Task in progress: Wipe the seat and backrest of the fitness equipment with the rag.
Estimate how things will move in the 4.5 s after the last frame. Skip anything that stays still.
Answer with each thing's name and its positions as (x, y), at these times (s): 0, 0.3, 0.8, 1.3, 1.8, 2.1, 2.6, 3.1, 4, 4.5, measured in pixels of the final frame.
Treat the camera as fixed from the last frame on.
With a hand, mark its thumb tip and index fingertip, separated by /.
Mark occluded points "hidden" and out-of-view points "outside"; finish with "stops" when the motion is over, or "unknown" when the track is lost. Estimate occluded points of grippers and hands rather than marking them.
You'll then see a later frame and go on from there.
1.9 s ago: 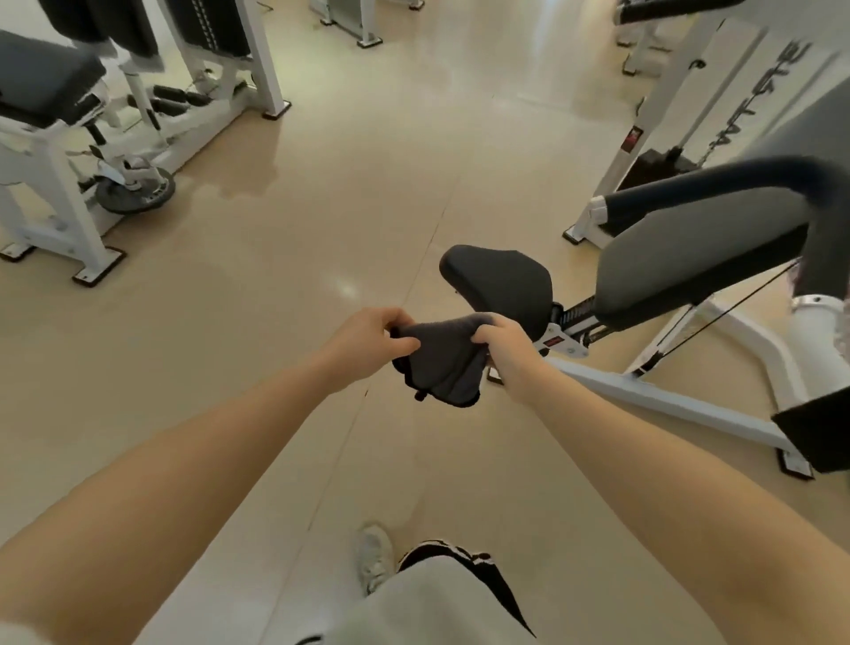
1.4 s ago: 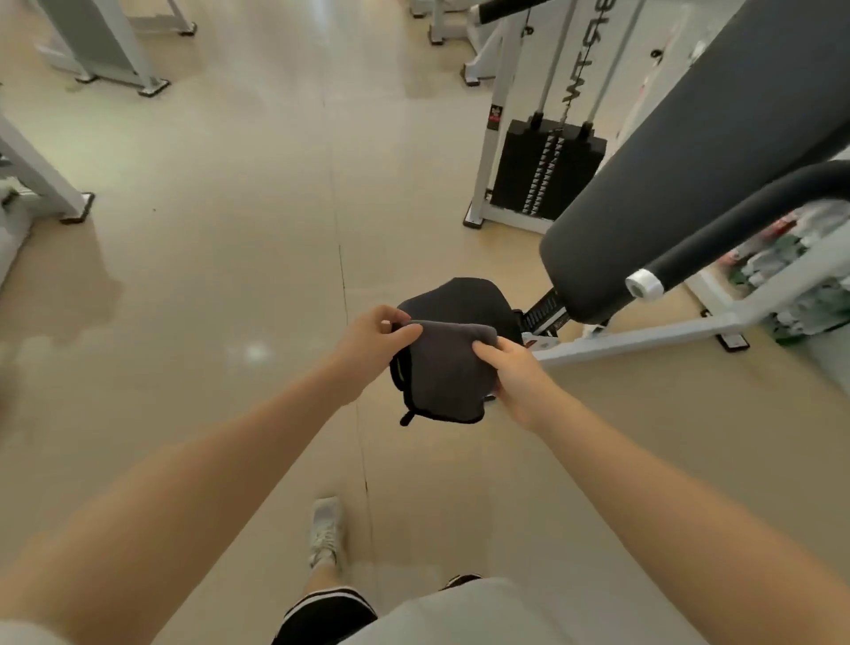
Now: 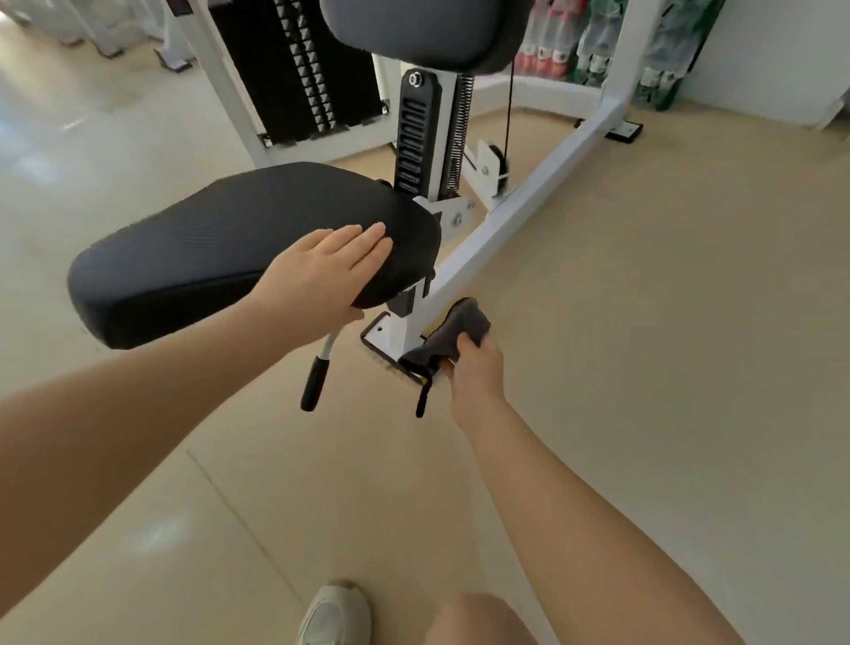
dark gray rag with black trim: (448, 334) (454, 261) (447, 337) (394, 318) (483, 356) (451, 402) (417, 399) (438, 384) (435, 295) (434, 318)
left hand: (371, 306)/(396, 229) (408, 295)/(428, 214) (410, 295)/(433, 215) (407, 298)/(431, 218) (413, 331)/(446, 283) (466, 453)/(467, 387) (389, 395)/(415, 373) (419, 366)/(417, 354) (415, 304)/(425, 276) (404, 328)/(424, 281)
right hand: (459, 335)/(458, 316) (447, 274)/(445, 252) (402, 283)/(390, 284) (407, 289)/(394, 292) (498, 344)/(495, 336) (457, 383)/(451, 386) (427, 389)/(437, 362) (441, 362)/(439, 362) (438, 308)/(437, 294) (423, 323)/(424, 305)

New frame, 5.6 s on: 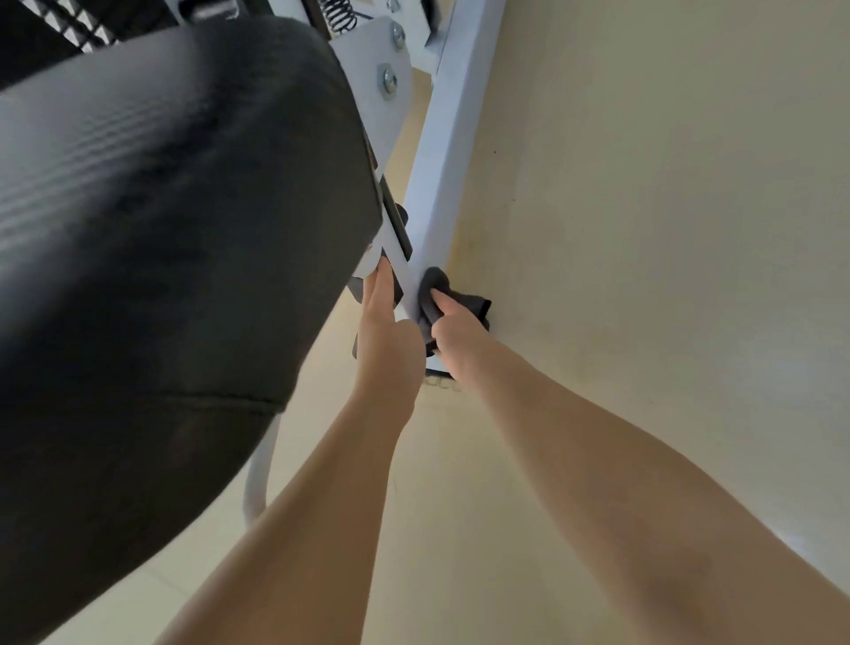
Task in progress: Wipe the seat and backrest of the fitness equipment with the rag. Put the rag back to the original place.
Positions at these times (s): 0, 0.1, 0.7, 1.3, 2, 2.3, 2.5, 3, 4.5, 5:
dark gray rag with black trim: (449, 298) (429, 281) (419, 296) (542, 384) hidden hidden hidden hidden hidden hidden
right hand: (435, 327)/(428, 288) (428, 313)/(418, 275) (437, 317)/(395, 277) (531, 358)/(488, 368) unknown

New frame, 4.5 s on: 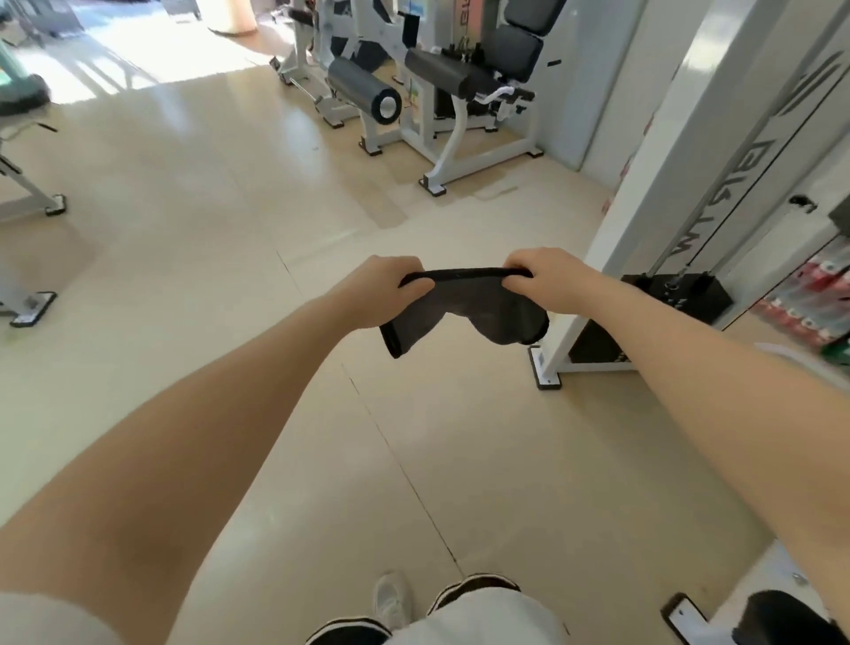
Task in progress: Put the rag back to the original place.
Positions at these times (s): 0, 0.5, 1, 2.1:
dark gray rag with black trim: (464, 299) (476, 165) (522, 79) (717, 5)
left hand: (425, 276)/(414, 292) (452, 137)/(451, 149) (509, 57)/(506, 68) outside
right hand: (503, 274)/(498, 280) (503, 152)/(504, 158) (527, 59)/(532, 59) (733, 1)/(737, 12)

